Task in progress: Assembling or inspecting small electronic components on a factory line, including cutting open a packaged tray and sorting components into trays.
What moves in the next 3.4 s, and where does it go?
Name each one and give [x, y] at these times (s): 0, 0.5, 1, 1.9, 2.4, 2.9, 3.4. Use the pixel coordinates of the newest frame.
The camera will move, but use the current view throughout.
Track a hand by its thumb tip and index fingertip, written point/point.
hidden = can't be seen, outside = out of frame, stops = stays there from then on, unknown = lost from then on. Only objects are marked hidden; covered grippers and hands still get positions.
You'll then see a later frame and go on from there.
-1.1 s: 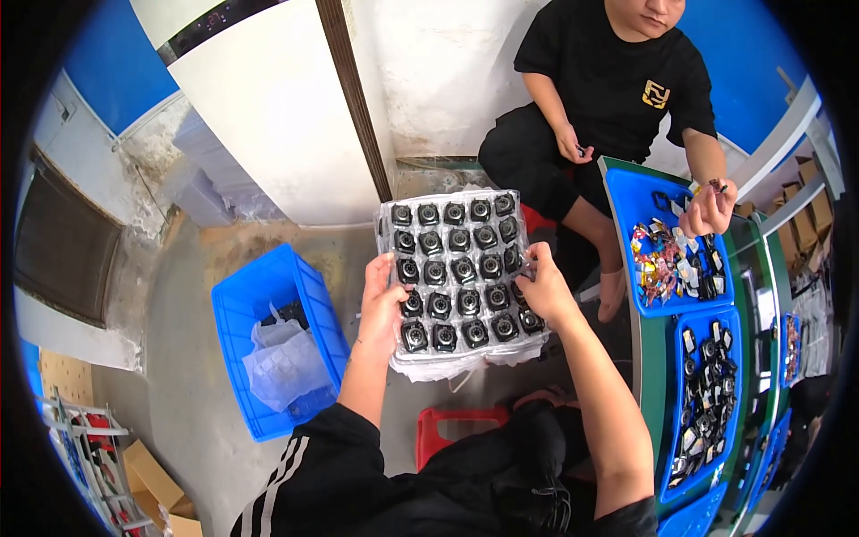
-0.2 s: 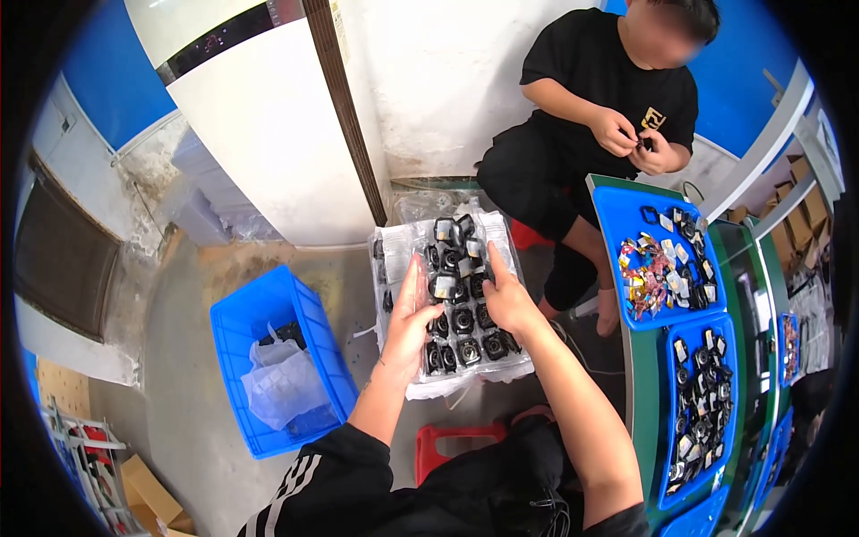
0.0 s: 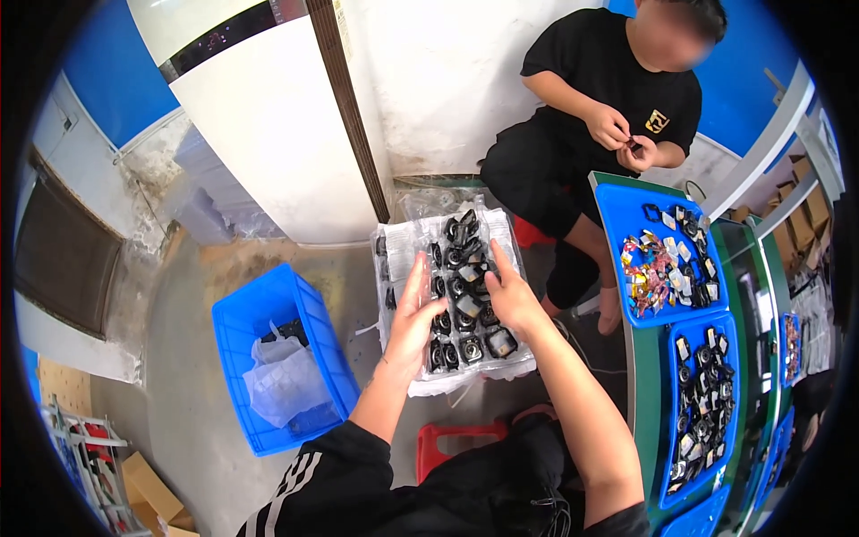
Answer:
clear plastic blister tray: [454, 293] [451, 290] [455, 284] [455, 279] [454, 273] [455, 273] [468, 277]
batch of black watch cases: [464, 285] [464, 271] [469, 275] [468, 273] [465, 268] [460, 266] [470, 278]
left hand: [443, 303]/[423, 255] [422, 266]/[419, 245] [407, 278]/[432, 259] [442, 367]/[451, 347] [489, 371]/[468, 320] [502, 356]/[475, 325] [478, 365]/[451, 333]
right hand: [487, 278]/[494, 242] [457, 279]/[495, 243] [457, 315]/[496, 243] [462, 308]/[497, 243] [465, 305]/[493, 240] [467, 304]/[484, 241] [480, 298]/[498, 239]

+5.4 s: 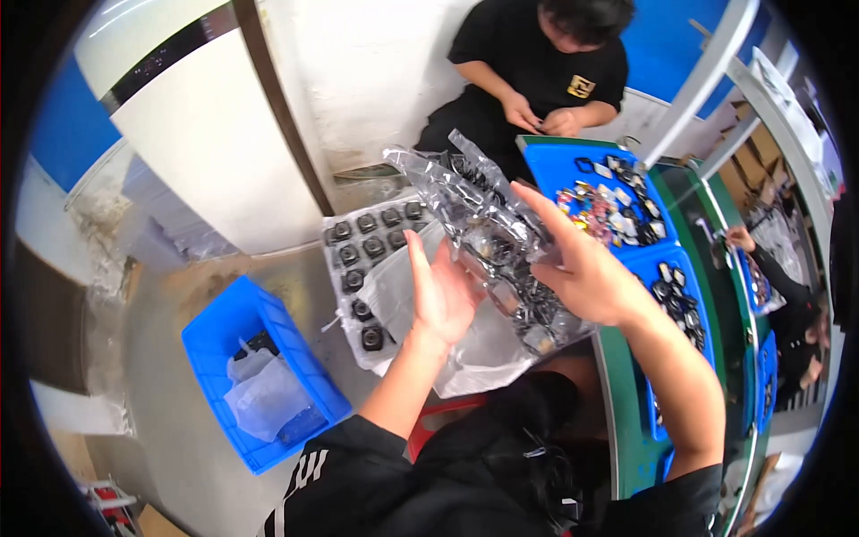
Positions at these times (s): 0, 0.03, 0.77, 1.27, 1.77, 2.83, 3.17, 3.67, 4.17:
clear plastic blister tray: [490, 242] [505, 243] [727, 392] [738, 392] [736, 361] [730, 349] [733, 349] [711, 354] [710, 357]
batch of black watch cases: [499, 248] [516, 250] [722, 385] [721, 389] [708, 393] [710, 396] [714, 398] [694, 393] [681, 381]
white foam liner sheet: [450, 322] [469, 329] [705, 440] [716, 437] [716, 435] [733, 438] [740, 436] [721, 435] [697, 438]
left hand: [409, 230]/[472, 217] [419, 233]/[488, 219] [685, 416]/[707, 378] [684, 400]/[693, 373] [678, 392]/[680, 377] [680, 419]/[694, 417] [686, 428]/[702, 425] [683, 447]/[701, 452] [673, 435]/[690, 433]
right hand: [543, 269]/[524, 187] [563, 273]/[543, 188] [733, 430]/[741, 365] [733, 429]/[743, 354] [743, 377]/[739, 339] [756, 348]/[737, 320] [761, 353]/[742, 328] [738, 352]/[726, 331] [752, 402]/[742, 415]

